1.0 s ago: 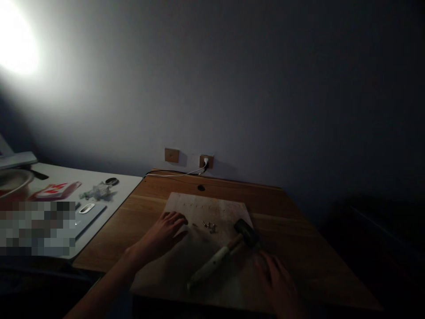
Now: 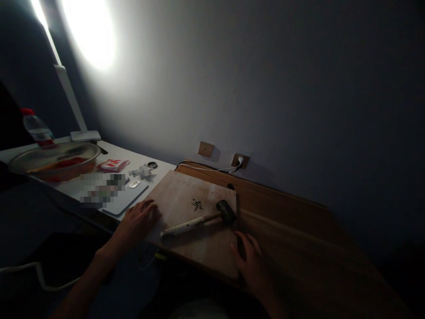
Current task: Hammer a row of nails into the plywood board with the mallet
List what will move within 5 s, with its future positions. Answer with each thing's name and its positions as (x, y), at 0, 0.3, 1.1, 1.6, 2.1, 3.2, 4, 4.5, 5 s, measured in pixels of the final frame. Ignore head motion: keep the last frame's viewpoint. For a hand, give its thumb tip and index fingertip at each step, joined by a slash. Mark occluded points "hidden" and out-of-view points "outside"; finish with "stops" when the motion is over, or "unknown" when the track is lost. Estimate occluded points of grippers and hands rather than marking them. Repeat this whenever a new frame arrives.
rubber mallet with pale handle: (201, 222) (199, 221) (222, 232) (271, 268) (271, 269) (311, 279) (308, 279) (306, 273) (305, 269)
plywood board: (195, 219) (194, 219) (207, 227) (244, 253) (240, 247) stops
left hand: (157, 214)/(157, 210) (151, 210)/(150, 207) (169, 219)/(170, 211) (196, 246)/(202, 238) (229, 233)/(239, 233) (245, 218)/(250, 221) (267, 219)/(274, 220) stops
right hand: (235, 243)/(234, 234) (234, 247)/(232, 236) (254, 250)/(253, 242) (316, 278)/(311, 273) (274, 271)/(269, 256) (302, 267)/(298, 255) (299, 269)/(300, 254) (298, 265)/(297, 252) (296, 261)/(296, 251)

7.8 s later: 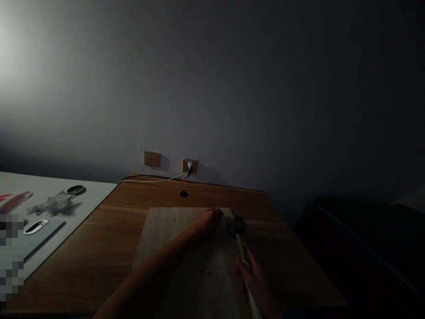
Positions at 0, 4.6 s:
rubber mallet with pale handle: (244, 259) (233, 255)
right hand: (238, 255)/(239, 245) (227, 242)/(225, 232)

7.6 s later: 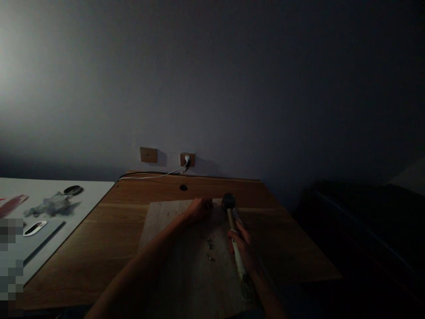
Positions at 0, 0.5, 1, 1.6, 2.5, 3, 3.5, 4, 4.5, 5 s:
rubber mallet with pale handle: (234, 239) (230, 240) (228, 239) (229, 240) (229, 239) (229, 239) (223, 237) (218, 241) (221, 239) (223, 238)
left hand: (207, 211)/(211, 210) (208, 210)/(215, 203) (207, 210)/(214, 199) (205, 227)/(208, 220) (198, 211)/(201, 210) (200, 212)/(204, 213) (200, 213)/(205, 211) (201, 211)/(206, 199) (199, 215)/(206, 206) (202, 231)/(206, 234)
right hand: (228, 230)/(226, 224) (223, 228)/(223, 230) (222, 228)/(220, 224) (222, 228)/(222, 228) (221, 228)/(221, 224) (221, 228)/(221, 227) (215, 227)/(216, 229) (211, 230)/(212, 222) (214, 229)/(214, 223) (216, 227)/(218, 220)

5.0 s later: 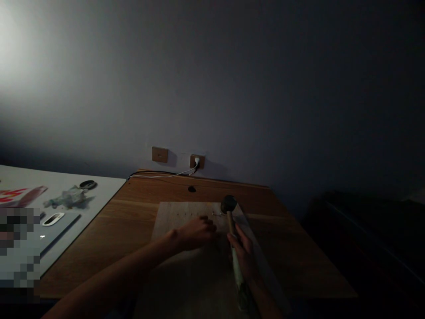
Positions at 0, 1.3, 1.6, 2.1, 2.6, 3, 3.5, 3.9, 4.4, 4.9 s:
rubber mallet with pale handle: (234, 243) (222, 244) (221, 244) (222, 244) (233, 241) (233, 241) (232, 243) (227, 242) (216, 243) (214, 242)
left hand: (212, 234)/(216, 237) (202, 214)/(209, 202) (203, 214)/(208, 203) (204, 215)/(209, 203) (212, 235)/(217, 232) (211, 231)/(219, 233) (193, 212)/(199, 213) (194, 213)/(199, 214) (195, 214)/(200, 202) (195, 215)/(200, 202)
right hand: (227, 231)/(228, 224) (216, 234)/(215, 224) (215, 235)/(214, 225) (215, 235)/(214, 226) (228, 229)/(228, 225) (229, 228)/(229, 227) (227, 230)/(226, 231) (222, 231)/(220, 230) (209, 233)/(208, 220) (207, 232)/(206, 222)

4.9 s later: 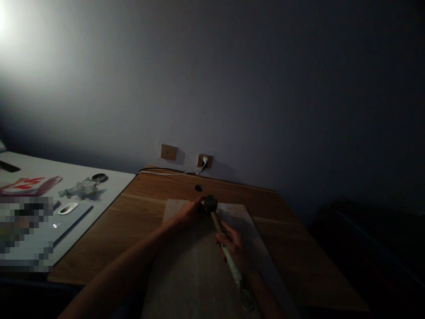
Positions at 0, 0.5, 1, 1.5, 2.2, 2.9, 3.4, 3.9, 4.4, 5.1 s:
rubber mallet with pale handle: (222, 243) (255, 254) (251, 258) (252, 258) (253, 257) (222, 238) (224, 239) (246, 252) stops
left hand: (202, 214)/(207, 202) (218, 239)/(226, 238) (222, 245)/(224, 246) (194, 212)/(199, 212) (196, 213)/(199, 212) (195, 213)/(202, 199) (195, 212)/(201, 201) (221, 257)/(220, 259) (192, 211)/(198, 211) (190, 212)/(194, 213)
right hand: (216, 232)/(214, 221) (245, 243)/(242, 237) (242, 246)/(242, 241) (242, 242)/(239, 241) (240, 241)/(240, 247) (208, 218)/(212, 226) (213, 224)/(215, 233) (232, 239)/(233, 243) (234, 238)/(235, 243) (234, 238)/(235, 246)

